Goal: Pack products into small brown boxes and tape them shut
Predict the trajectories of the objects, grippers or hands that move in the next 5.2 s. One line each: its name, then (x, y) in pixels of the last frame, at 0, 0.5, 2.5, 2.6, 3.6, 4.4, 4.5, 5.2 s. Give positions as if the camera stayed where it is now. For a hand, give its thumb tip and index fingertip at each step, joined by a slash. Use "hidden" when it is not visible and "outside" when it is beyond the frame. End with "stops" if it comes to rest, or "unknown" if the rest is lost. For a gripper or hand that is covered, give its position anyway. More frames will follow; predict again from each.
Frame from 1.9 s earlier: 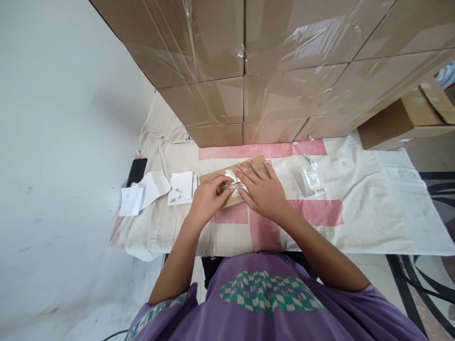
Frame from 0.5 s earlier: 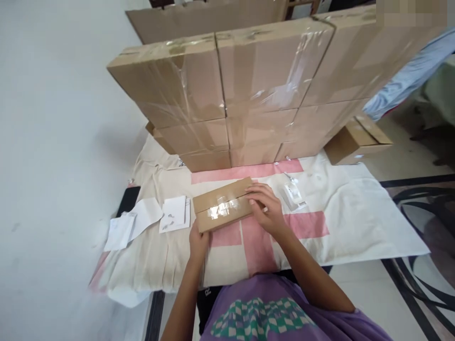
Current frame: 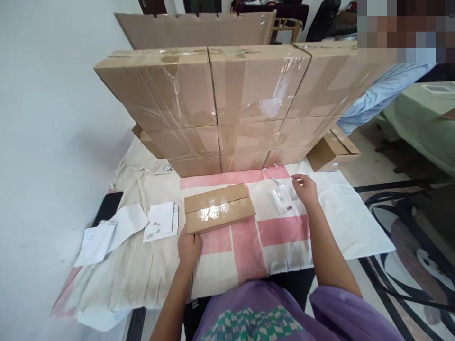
small brown cardboard box: (218, 208) (221, 207) (216, 209) (216, 209) (310, 224) (347, 181) stops
small brown cardboard box: (146, 141) (146, 141) (146, 141) (146, 141) (146, 141) (146, 141) (146, 141) (155, 132)
purple tissue pack: hidden hidden hidden hidden hidden hidden (123, 138) (102, 146)
left hand: (195, 233)/(199, 229) (195, 231)/(200, 231) (199, 200)/(197, 191) (199, 200)/(197, 191) unknown
right hand: (291, 179)/(289, 178) (262, 161)/(263, 161) (247, 209)/(251, 222) (249, 216)/(252, 229) (347, 251)/(348, 225) (275, 183)/(293, 177) (237, 181)/(247, 171) (145, 149)/(144, 142)

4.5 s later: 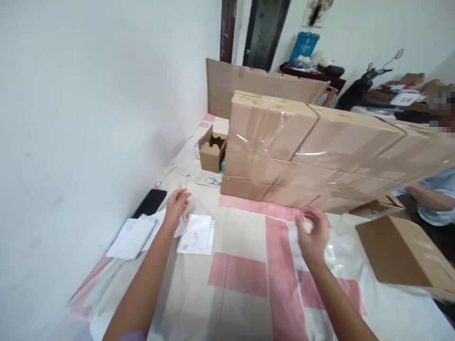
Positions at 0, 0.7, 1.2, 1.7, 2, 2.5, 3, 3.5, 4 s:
small brown cardboard box: (212, 152) (216, 149) (205, 154) (281, 249) (297, 255) (295, 250) (288, 259) (288, 255) (286, 254)
purple tissue pack: (197, 149) (183, 152) (171, 154) (266, 286) (293, 304) outside (314, 267) (303, 264) (303, 262)
right hand: (299, 220)/(310, 213) (200, 160)/(201, 154) (193, 184)/(194, 186) (312, 290)/(319, 299) (332, 299)/(326, 300) (319, 296)/(307, 261) (316, 297)/(341, 281) (315, 287)/(341, 278) (319, 283)/(345, 269)

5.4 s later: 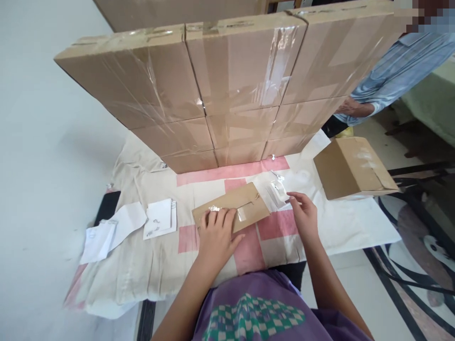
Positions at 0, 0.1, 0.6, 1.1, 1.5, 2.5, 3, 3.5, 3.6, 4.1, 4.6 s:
left hand: (242, 232)/(235, 211) (240, 229)/(235, 210) (239, 227)/(238, 209) (292, 207)/(279, 186) (292, 204)/(278, 186) (293, 206)/(279, 188) (293, 209)/(280, 189) (287, 232)/(289, 228) (287, 237)/(291, 234) (279, 243)/(288, 230) (213, 218)/(216, 204)
right hand: (290, 198)/(286, 195) (291, 197)/(288, 196) (288, 192)/(286, 199) (288, 197)/(289, 203) (291, 202)/(301, 212) (292, 210)/(302, 216) (295, 212)/(304, 218) (287, 231)/(291, 232) (283, 235)/(286, 235) (277, 238)/(279, 239) (246, 218)/(246, 196)

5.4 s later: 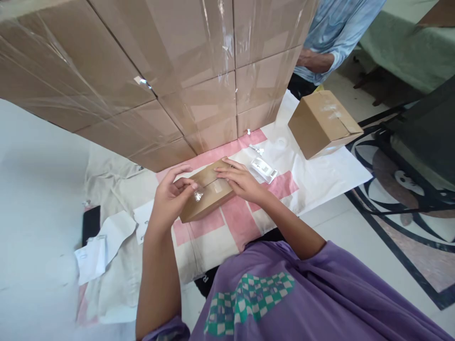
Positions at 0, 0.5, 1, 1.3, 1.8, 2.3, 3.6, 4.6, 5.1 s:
left hand: (198, 184)/(192, 169) (195, 194)/(190, 174) (193, 190)/(185, 179) (195, 191)/(185, 180) (188, 186)/(185, 184) (182, 186)/(183, 183) (231, 205)/(231, 211) (253, 144)/(247, 143) (232, 147)/(227, 140)
right hand: (228, 179)/(215, 178) (227, 179)/(214, 180) (227, 180)/(214, 181) (227, 179)/(214, 181) (223, 180)/(212, 181) (251, 138)/(254, 131) (254, 180)/(253, 188) (281, 160)/(277, 163) (284, 165)/(280, 167)

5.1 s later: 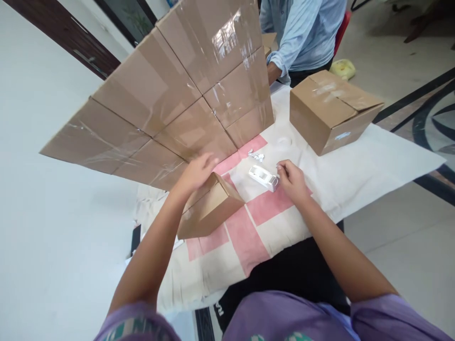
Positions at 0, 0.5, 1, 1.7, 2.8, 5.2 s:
small brown cardboard box: (210, 207) (202, 224) (203, 224) (202, 225) (203, 222) (302, 90)
left hand: (216, 160)/(215, 154) (181, 210)/(178, 222) (182, 210)/(180, 221) (183, 209)/(184, 218) (182, 209)/(185, 215) (207, 218)/(212, 218)
right hand: (279, 167)/(277, 170) (230, 200)/(229, 207) (229, 214)/(229, 219) (228, 217)/(232, 216) (228, 219)/(228, 211) (264, 142)/(277, 140)

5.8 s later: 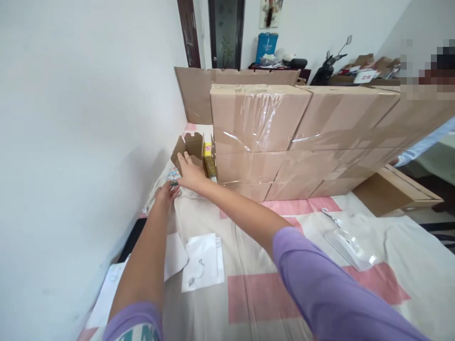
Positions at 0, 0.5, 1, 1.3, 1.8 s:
small brown cardboard box: (189, 154) (177, 152) (258, 259) (313, 271) (339, 286)
teal snack packet: (173, 180) (157, 177) (283, 335) outside (315, 251)
left hand: (171, 178)/(171, 179) (151, 183)/(150, 180) outside/(265, 333) outside/(311, 328) (366, 301)/(318, 241)
right hand: (178, 181)/(177, 160) (168, 191)/(179, 185) (330, 314)/(302, 286) (391, 337)/(362, 308) (396, 309)/(382, 272)

